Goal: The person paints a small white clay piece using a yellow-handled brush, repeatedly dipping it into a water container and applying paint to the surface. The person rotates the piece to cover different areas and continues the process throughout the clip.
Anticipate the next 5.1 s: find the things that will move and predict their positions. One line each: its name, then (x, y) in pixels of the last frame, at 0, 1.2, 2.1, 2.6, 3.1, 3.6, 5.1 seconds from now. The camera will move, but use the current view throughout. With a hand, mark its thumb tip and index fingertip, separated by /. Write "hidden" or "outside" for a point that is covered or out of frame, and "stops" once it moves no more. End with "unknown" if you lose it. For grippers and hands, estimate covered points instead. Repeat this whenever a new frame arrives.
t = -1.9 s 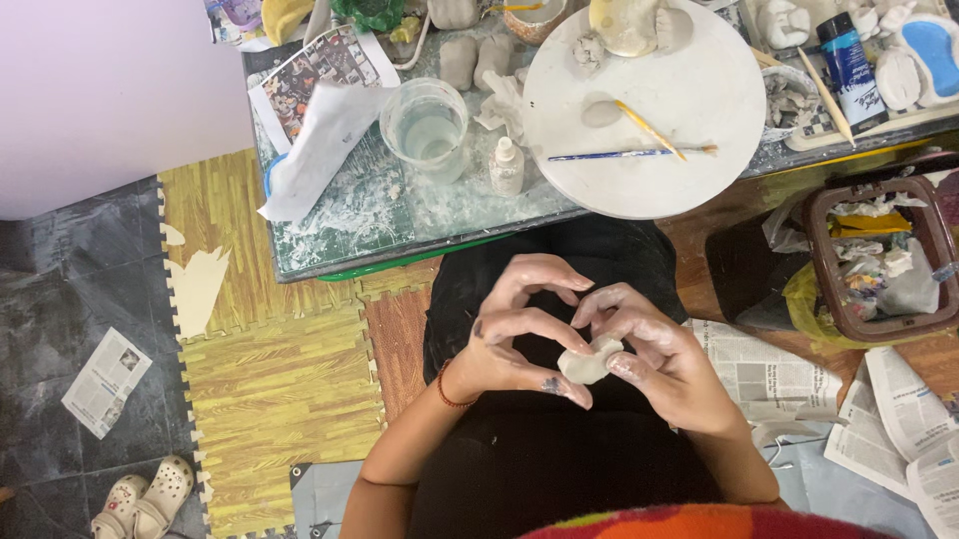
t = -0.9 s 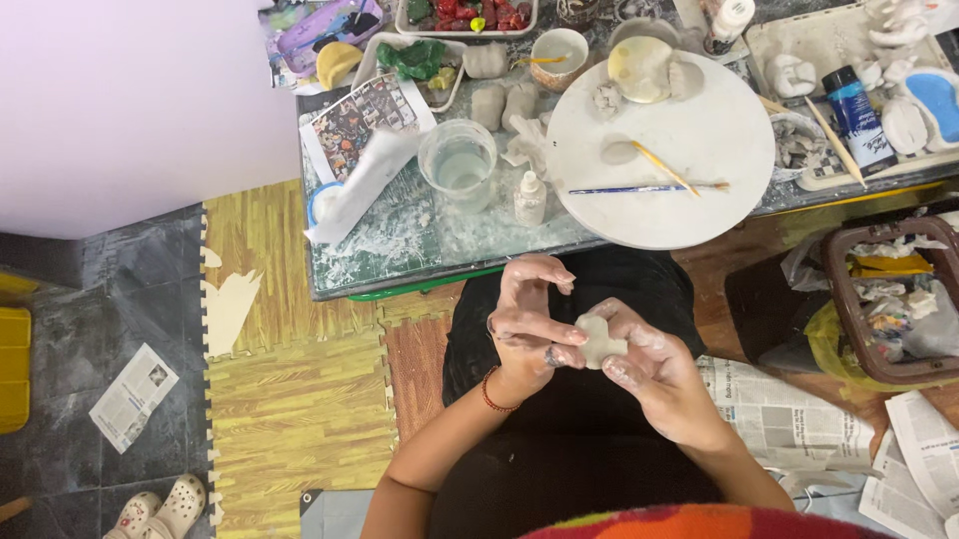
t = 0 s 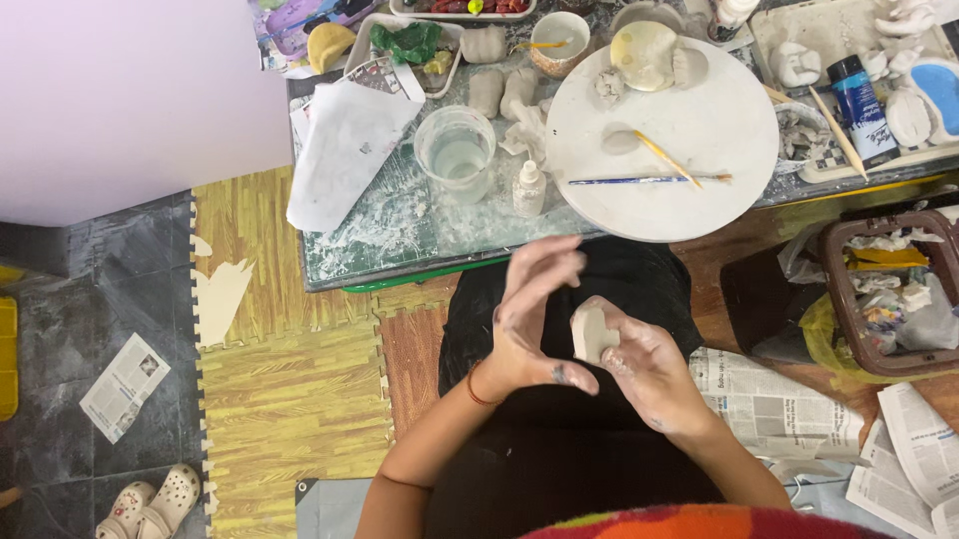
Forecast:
small white clay piece: (593, 334) (600, 354) (610, 324) (623, 320) (623, 342) (623, 353) (632, 361)
left hand: (575, 391)/(575, 281) (574, 385)/(586, 349) (566, 376)/(581, 291) (590, 348)/(598, 262) (601, 345)/(600, 259) (609, 358)/(610, 261) (622, 367)/(651, 300)
right hand: (606, 357)/(579, 337) (604, 375)/(586, 359) (630, 342)/(599, 334) (629, 340)/(644, 321) (620, 385)/(631, 325) (626, 396)/(635, 353) (627, 379)/(655, 381)

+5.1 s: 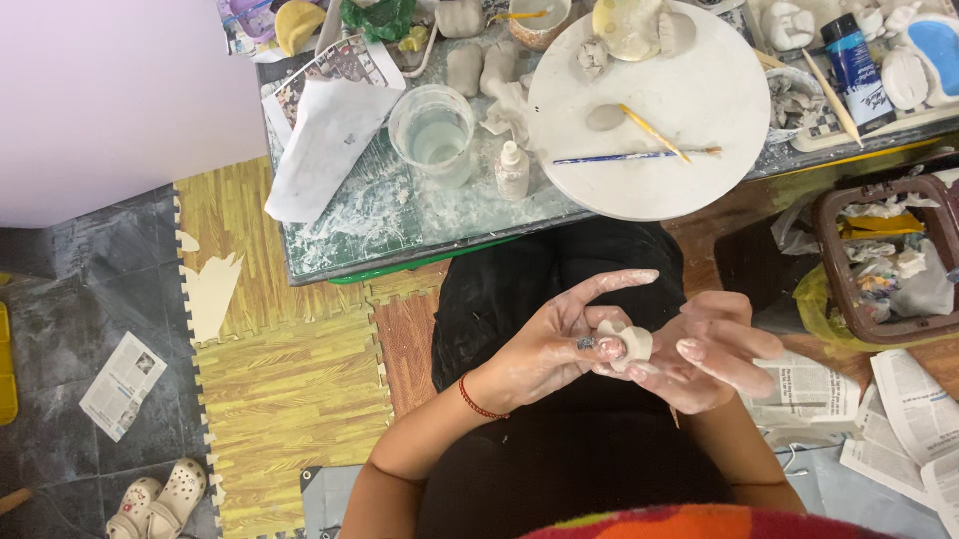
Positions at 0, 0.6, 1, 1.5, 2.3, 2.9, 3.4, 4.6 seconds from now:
small white clay piece: (628, 343) (607, 328) (607, 324) (606, 324) (615, 347) (614, 345) (604, 338) (613, 337)
left hand: (618, 350)/(647, 279) (596, 331)/(616, 264) (598, 326)/(634, 278) (599, 326)/(624, 271) (607, 354)/(622, 282) (603, 349)/(616, 275) (598, 344)/(610, 269) (607, 343)/(612, 269)
right hand: (623, 361)/(652, 362) (596, 352)/(664, 324) (593, 349)/(631, 360) (589, 404)/(654, 319) (651, 399)/(651, 315) (605, 385)/(620, 332) (611, 374)/(627, 340) (627, 337)/(634, 322)

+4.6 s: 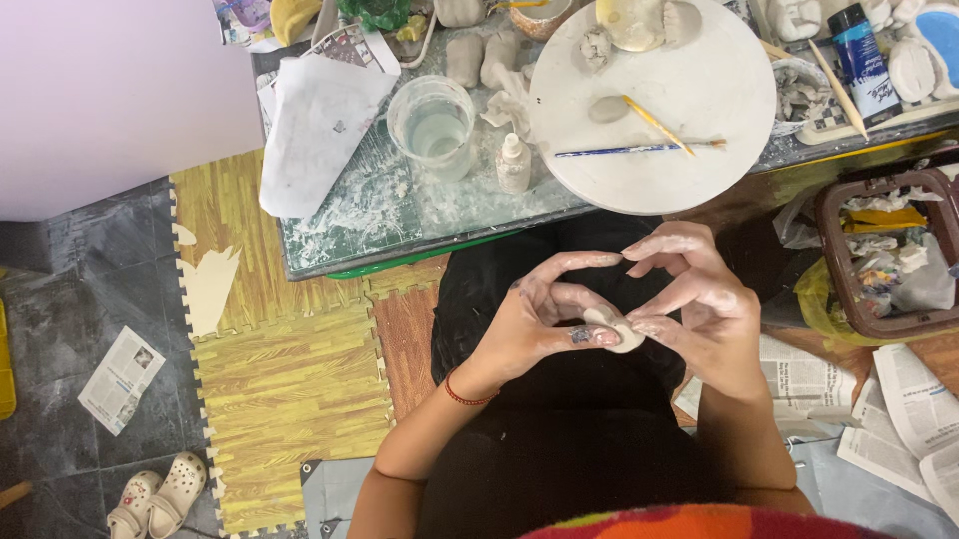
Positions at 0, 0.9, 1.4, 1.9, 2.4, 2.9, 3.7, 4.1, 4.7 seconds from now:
small white clay piece: (616, 331) (623, 347) (629, 358) (630, 359) (620, 330) (617, 344) (613, 350) (611, 352) (616, 342)
left hand: (609, 337)/(615, 260) (611, 361)/(611, 264) (618, 374)/(616, 280) (617, 377)/(624, 293) (611, 354)/(606, 300) (618, 397)/(634, 317) (585, 388)/(591, 360) (595, 380)/(592, 334) (613, 374)/(607, 373)
right hand: (631, 331)/(638, 316) (628, 390)/(641, 357) (640, 403)/(659, 361) (635, 402)/(649, 377) (633, 351)/(647, 287) (642, 327)/(622, 324) (634, 346)/(620, 347) (632, 348)/(622, 349) (642, 335)/(632, 337)

